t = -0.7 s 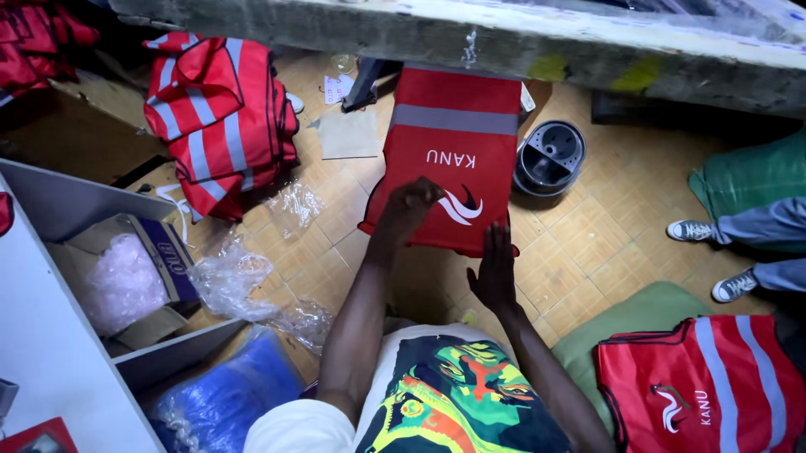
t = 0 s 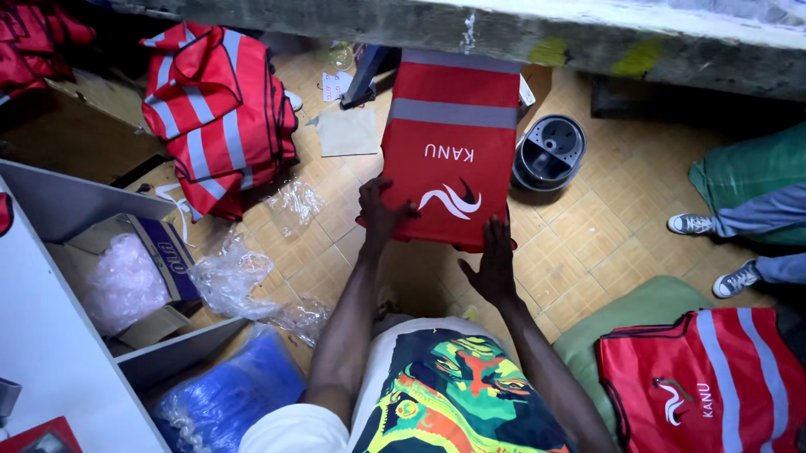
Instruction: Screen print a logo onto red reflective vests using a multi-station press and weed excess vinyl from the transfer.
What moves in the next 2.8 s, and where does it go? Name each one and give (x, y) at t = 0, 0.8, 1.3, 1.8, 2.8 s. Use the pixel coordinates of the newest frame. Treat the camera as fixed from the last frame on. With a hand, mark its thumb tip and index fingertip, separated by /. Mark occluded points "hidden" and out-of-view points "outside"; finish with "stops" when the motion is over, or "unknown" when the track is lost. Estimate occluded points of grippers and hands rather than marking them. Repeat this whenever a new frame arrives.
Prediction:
left hand: (417, 202)/(389, 182) (392, 199)/(362, 183) (334, 239)/(338, 244) (341, 244)/(335, 246) (418, 211)/(377, 195)
right hand: (458, 259)/(487, 220) (487, 246)/(518, 218) (524, 267)/(527, 274) (518, 273)/(525, 279) (457, 249)/(485, 216)

